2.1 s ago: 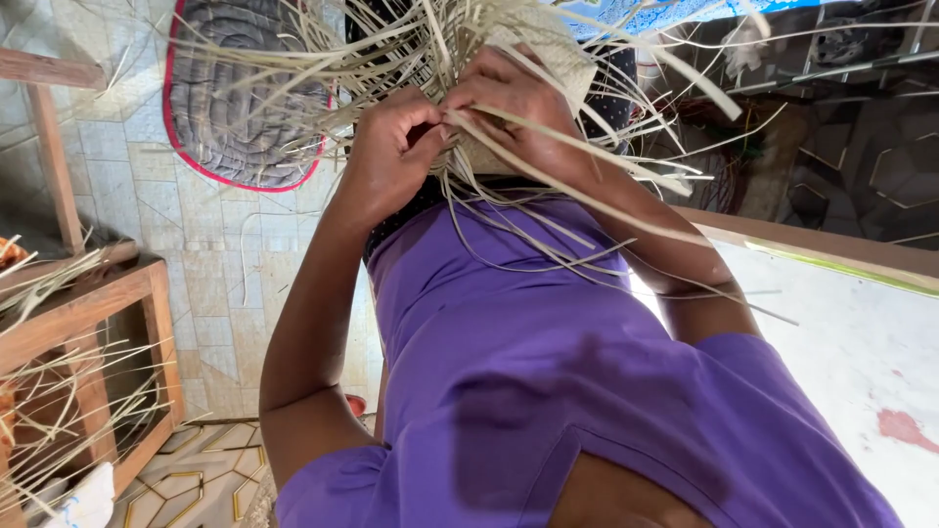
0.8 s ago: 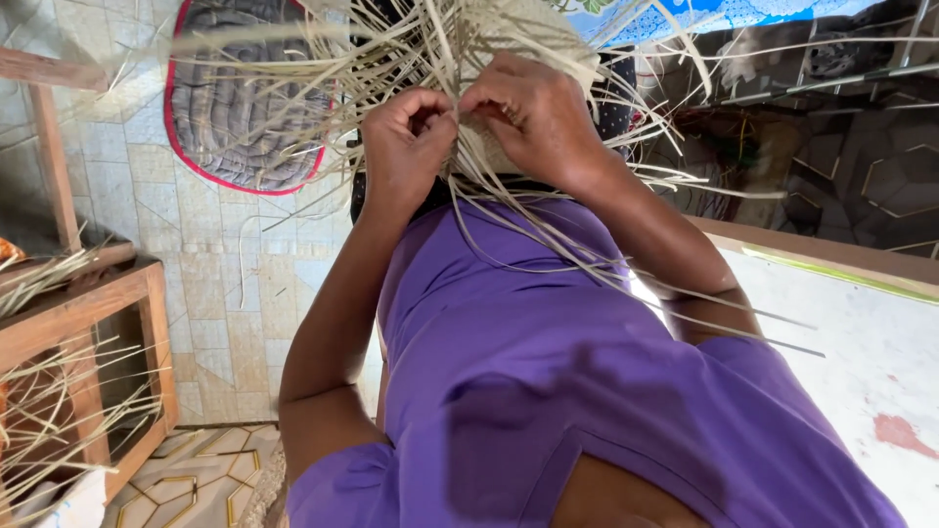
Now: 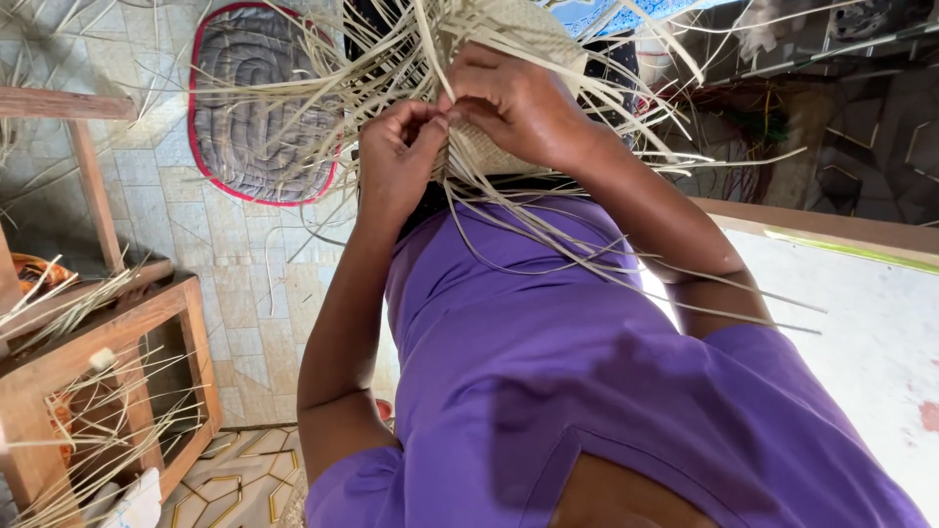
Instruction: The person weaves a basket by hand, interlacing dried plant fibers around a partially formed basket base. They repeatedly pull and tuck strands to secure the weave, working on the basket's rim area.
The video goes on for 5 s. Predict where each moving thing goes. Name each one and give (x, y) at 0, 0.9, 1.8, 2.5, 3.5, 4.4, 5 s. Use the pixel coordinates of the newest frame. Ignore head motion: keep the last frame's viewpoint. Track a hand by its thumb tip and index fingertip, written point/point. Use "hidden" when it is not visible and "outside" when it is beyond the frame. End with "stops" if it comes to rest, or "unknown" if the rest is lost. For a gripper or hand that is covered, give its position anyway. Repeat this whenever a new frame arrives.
partly woven straw basket: (502, 81) (497, 77) (492, 66) (492, 68) (499, 73) (501, 102) (507, 85)
left hand: (448, 121)/(451, 126) (444, 108)/(436, 137) (441, 112)/(423, 134) (438, 120)/(410, 111) (427, 95)/(405, 79) (457, 115)/(444, 124) (442, 113)/(447, 141)
right hand: (447, 112)/(446, 111) (768, 233)/(695, 309) (460, 116)/(449, 98) (457, 117)/(439, 103) (458, 126)/(441, 106) (462, 93)/(477, 112) (337, 271)/(363, 265)

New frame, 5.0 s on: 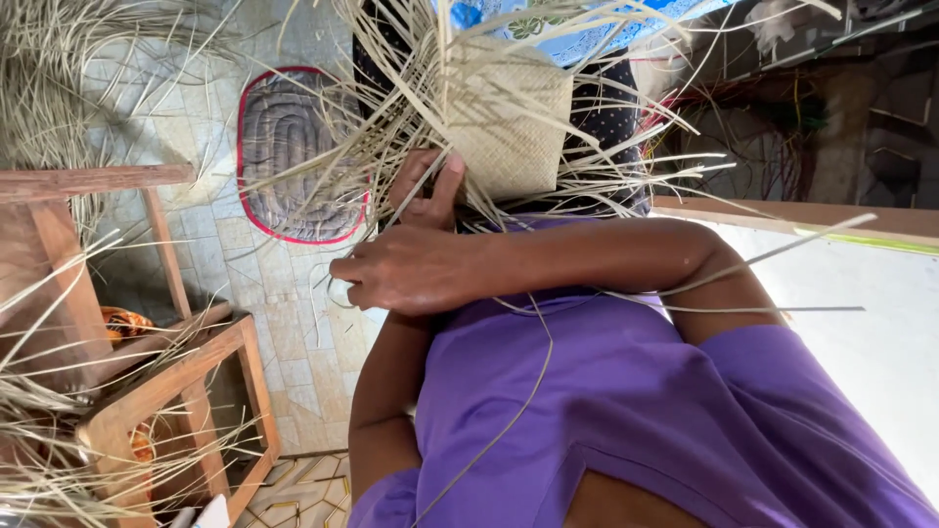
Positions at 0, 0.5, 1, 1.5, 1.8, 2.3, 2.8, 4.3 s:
partly woven straw basket: (499, 117) (480, 111) (495, 108) (518, 97) (521, 99) (506, 101) (501, 106) (491, 101)
left hand: (441, 151)/(450, 175) (437, 142)/(447, 166) (457, 149)/(458, 185) (389, 171)/(409, 188) (410, 301)/(433, 303) (466, 139)/(460, 155) (456, 161)/(462, 171) (446, 171)/(451, 171)
right hand: (352, 303)/(376, 296) (542, 126)/(546, 146) (563, 79)/(544, 79) (563, 73)/(549, 52) (571, 59)/(560, 23) (567, 74)/(546, 41) (564, 92)/(559, 59) (468, 182)/(479, 190)

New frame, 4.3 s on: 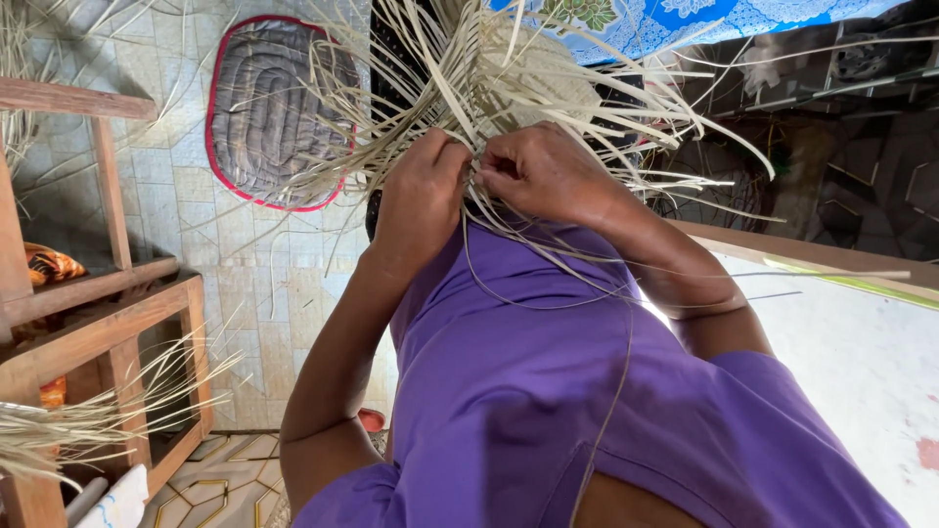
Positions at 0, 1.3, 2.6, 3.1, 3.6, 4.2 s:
left hand: (460, 159)/(465, 160) (461, 153)/(469, 167) (446, 157)/(449, 167) (446, 161)/(448, 170) (454, 159)/(451, 168) (456, 160)/(456, 152)
right hand: (483, 174)/(493, 185) (466, 140)/(476, 162) (437, 126)/(457, 133) (460, 175)/(455, 179) (452, 176)/(451, 169) (421, 149)/(411, 138)

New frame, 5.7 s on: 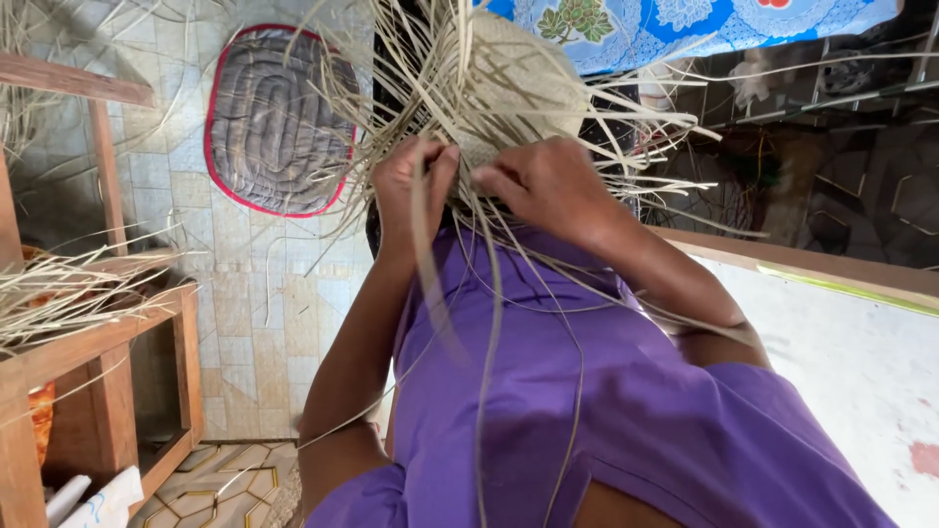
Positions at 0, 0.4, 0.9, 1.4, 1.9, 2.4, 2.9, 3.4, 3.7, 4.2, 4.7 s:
partly woven straw basket: (514, 95) (512, 96) (501, 97) (502, 92) (511, 89) (522, 97) (502, 94) (503, 89) (489, 97) (485, 103) (473, 99)
left hand: (455, 145)/(455, 167) (454, 147)/(455, 165) (455, 141)/(461, 139) (451, 141)/(458, 146) (440, 134)/(457, 138) (467, 87)/(445, 32) outside (321, 127)/(291, 98) (409, 148)/(394, 150) (442, 131)/(439, 149) (427, 127)/(420, 177)
right hand: (477, 181)/(498, 193) (465, 133)/(458, 154) (457, 116)/(456, 118) (453, 113)/(457, 118) (483, 155)/(487, 164) (476, 206)/(490, 211) (490, 201)/(494, 208) (487, 189)/(467, 199) (484, 183)/(464, 196) (530, 217)/(517, 219) (626, 159)/(601, 187)

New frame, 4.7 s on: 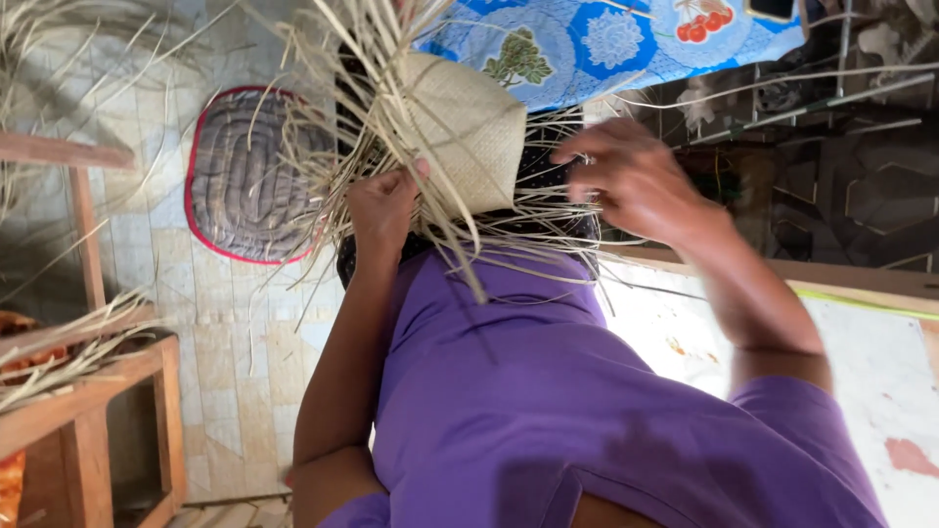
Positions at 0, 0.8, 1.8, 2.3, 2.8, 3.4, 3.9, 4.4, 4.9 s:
partly woven straw basket: (458, 135) (443, 125) (478, 139) (462, 140) (469, 151) (486, 156) (475, 150) (473, 147) (468, 145)
left hand: (417, 163)/(413, 208) (407, 167)/(398, 163) (418, 165)/(428, 195) (416, 186)/(414, 219) (429, 197)/(424, 194) (459, 182)/(426, 219) (405, 187)/(409, 186) (416, 190)/(412, 186) (422, 186)/(426, 183)
right hand: (602, 177)/(582, 204) (413, 153)/(398, 150) (314, 322)/(308, 341) (447, 252)/(443, 252) (526, 139)/(507, 92) (506, 200)/(483, 107) (474, 195)/(472, 116) (474, 193)/(477, 115) (478, 193)/(499, 96)

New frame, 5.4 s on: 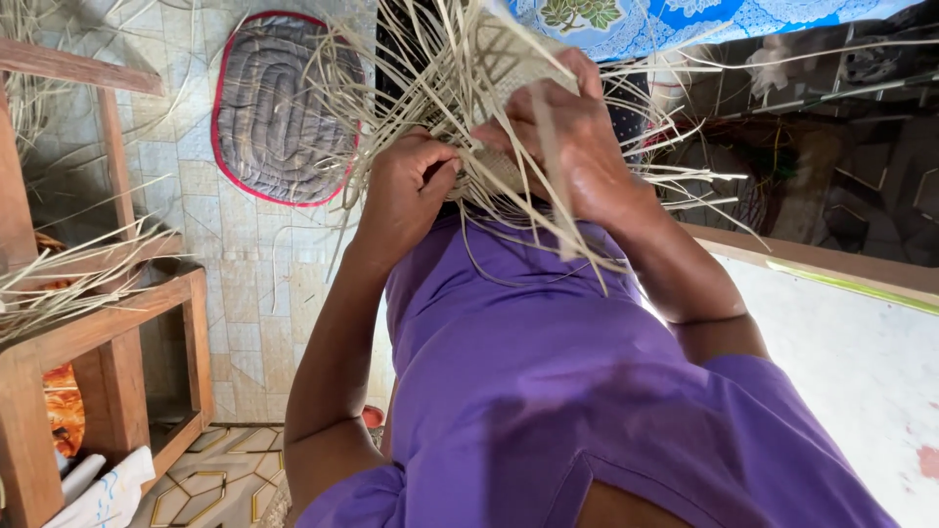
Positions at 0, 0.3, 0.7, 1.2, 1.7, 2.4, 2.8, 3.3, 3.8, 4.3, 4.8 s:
partly woven straw basket: (514, 100) (509, 105) (509, 95) (505, 99) (522, 103) (527, 92) (506, 83) (507, 87) (514, 95) (514, 93) (507, 97)
left hand: (457, 161)/(460, 173) (457, 161)/(462, 171) (457, 158)/(458, 170) (455, 163)/(460, 164) (465, 155)/(472, 170) (468, 158)/(470, 169) (446, 139)/(440, 135) (452, 147)/(458, 144) (451, 137)/(459, 164) (455, 145)/(460, 163) (450, 151)/(459, 154)
right hand: (479, 144)/(493, 132) (520, 98)/(558, 148) (435, 150)/(440, 147) (462, 204)/(459, 199) (507, 188)/(499, 187) (460, 129)/(472, 155) (444, 129)/(436, 119) (429, 133)/(435, 140) (502, 147)/(517, 157) (478, 179)/(498, 182) (425, 119)/(449, 124)

